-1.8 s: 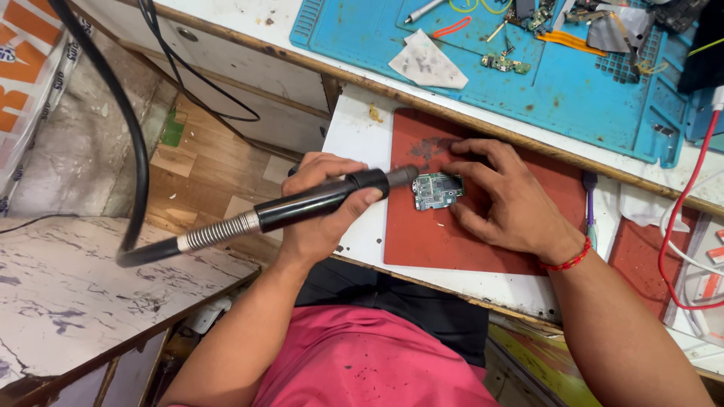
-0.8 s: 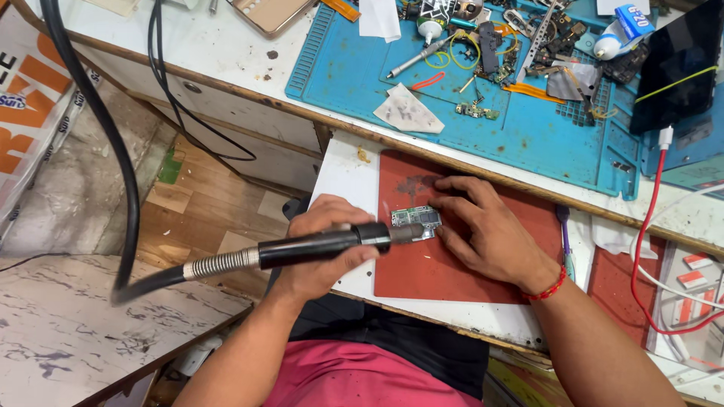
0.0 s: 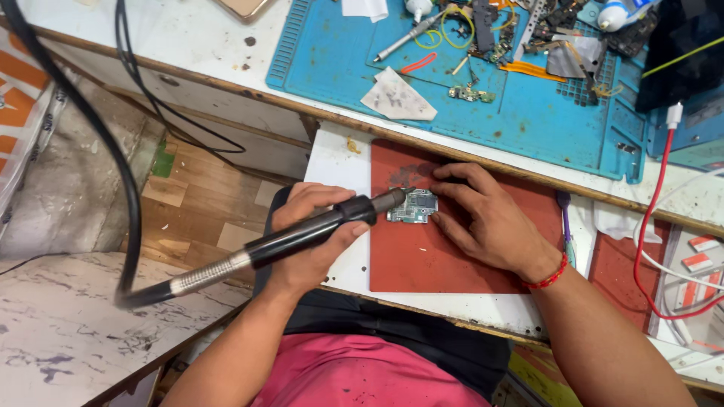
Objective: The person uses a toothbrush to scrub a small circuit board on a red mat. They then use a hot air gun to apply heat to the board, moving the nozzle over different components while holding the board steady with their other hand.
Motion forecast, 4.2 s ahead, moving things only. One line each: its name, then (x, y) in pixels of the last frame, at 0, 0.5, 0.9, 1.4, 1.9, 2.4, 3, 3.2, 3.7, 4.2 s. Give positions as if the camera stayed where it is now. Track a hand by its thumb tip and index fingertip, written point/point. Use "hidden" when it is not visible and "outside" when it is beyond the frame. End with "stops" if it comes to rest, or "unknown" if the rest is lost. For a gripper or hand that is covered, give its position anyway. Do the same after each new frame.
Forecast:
black hot air gun: (303, 234) (306, 239) (303, 233) (304, 241) (311, 247) (296, 248) (312, 246) (299, 237) (309, 245) (307, 253)
small green circuit board: (413, 206) (412, 209) (411, 214) (412, 213) (419, 210) (426, 206) stops
right hand: (437, 219)/(433, 187) (438, 220)/(432, 190) (436, 224)/(429, 194) (438, 225)/(431, 195) (437, 233)/(426, 186) stops

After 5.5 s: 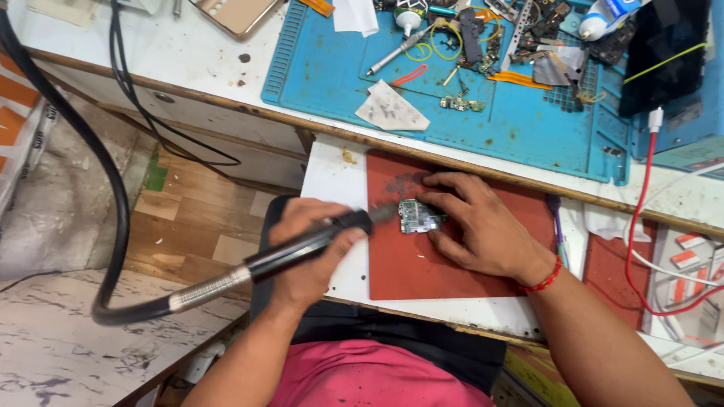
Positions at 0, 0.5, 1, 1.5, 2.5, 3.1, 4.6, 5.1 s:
black hot air gun: (300, 249) (293, 244) (293, 242) (295, 246) (298, 249) (303, 244) (309, 255) (316, 253)
small green circuit board: (422, 215) (419, 211) (418, 212) (417, 213) (415, 210) (407, 217) stops
right hand: (437, 238)/(421, 196) (434, 229)/(421, 187) (434, 228)/(420, 189) (439, 230)/(418, 189) (441, 223)/(424, 189) (433, 224)/(423, 190) stops

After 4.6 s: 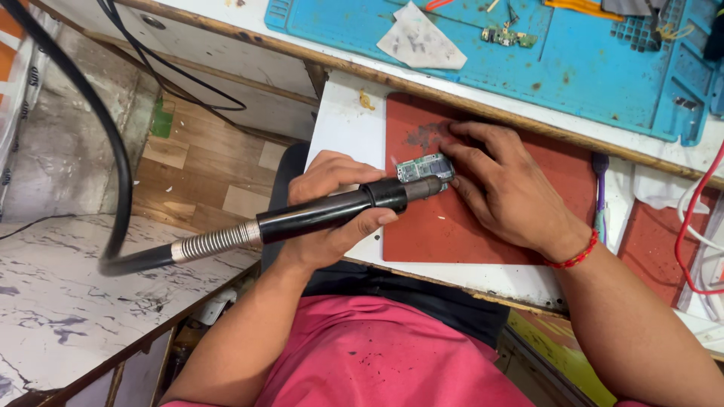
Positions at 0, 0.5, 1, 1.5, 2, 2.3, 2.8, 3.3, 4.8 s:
black hot air gun: (319, 214) (326, 212) (319, 206) (317, 212) (313, 202) (309, 203) (317, 209) (315, 212) (307, 216)
small green circuit board: (425, 173) (428, 173) (431, 175) (429, 176) (432, 174) (433, 171) (427, 178) (431, 165) (442, 182)
left hand: (388, 207)/(371, 171) (397, 209)/(377, 173) (396, 208)/(376, 171) (394, 221)/(374, 182) (390, 207)/(374, 178) (387, 204)/(369, 172) (392, 207)/(373, 177) (387, 208)/(367, 178) (374, 199)/(358, 174)
right hand: (457, 184)/(445, 144) (457, 183)/(447, 145) (461, 181)/(451, 143) (459, 185)/(446, 147) (458, 185)/(454, 147) (459, 183)/(451, 144) (457, 188)/(450, 150) (456, 189)/(450, 142) (458, 198)/(447, 155)

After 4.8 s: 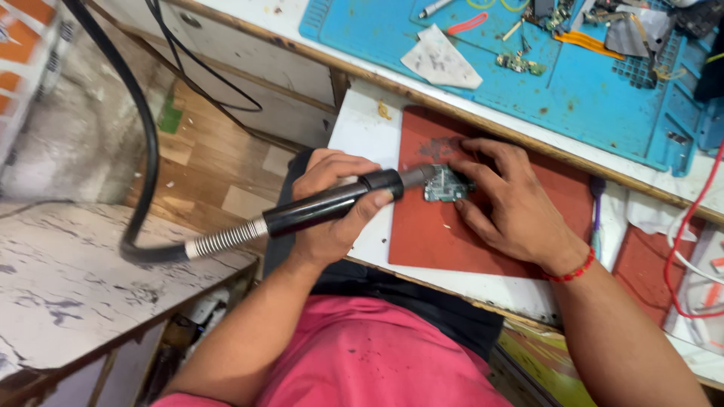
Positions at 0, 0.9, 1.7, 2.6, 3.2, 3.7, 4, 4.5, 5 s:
black hot air gun: (321, 206) (326, 198) (336, 194) (320, 191) (323, 194) (316, 194) (315, 191) (312, 189) (308, 192)
small green circuit board: (448, 184) (444, 171) (439, 173) (443, 176) (441, 178) (440, 179) (437, 174) (438, 165) (437, 164)
right hand: (463, 201)/(455, 158) (467, 189)/(453, 147) (466, 185)/(456, 147) (470, 185)/(461, 149) (469, 188)/(458, 148) (465, 190)/(458, 151) (464, 187)/(462, 152) stops

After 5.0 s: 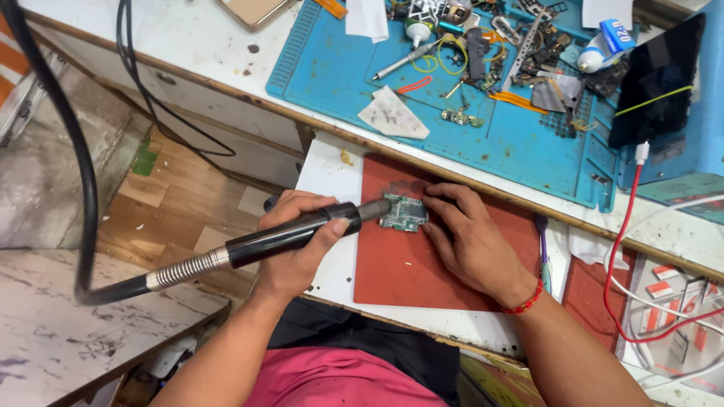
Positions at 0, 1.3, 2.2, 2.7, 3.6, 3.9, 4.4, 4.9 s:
black hot air gun: (283, 237) (306, 242) (294, 234) (303, 246) (294, 235) (303, 246) (305, 248) (302, 240)
left hand: (349, 233)/(338, 216) (367, 247)/(356, 215) (364, 237)/(350, 213) (367, 252)/(354, 219) (361, 237)/(347, 210) (363, 239)/(350, 217) (363, 245)/(355, 219) (364, 238)/(350, 210)

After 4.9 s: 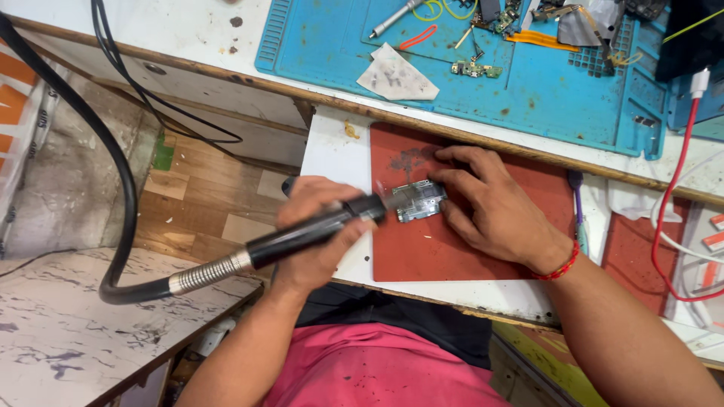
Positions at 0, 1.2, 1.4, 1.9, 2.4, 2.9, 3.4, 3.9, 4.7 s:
black hot air gun: (305, 234) (296, 231) (298, 236) (295, 224) (292, 216) (297, 226) (304, 229) (314, 240) (315, 235)
small green circuit board: (419, 200) (412, 207) (408, 204) (416, 197) (430, 189) (430, 198) (426, 188) stops
left hand: (370, 223)/(352, 195) (367, 221)/(351, 198) (360, 219)/(343, 196) (367, 218)/(349, 191) (364, 213)/(350, 188) (373, 227)/(355, 191) (375, 228)/(357, 192) (383, 247)/(369, 208) (387, 243)/(372, 199)

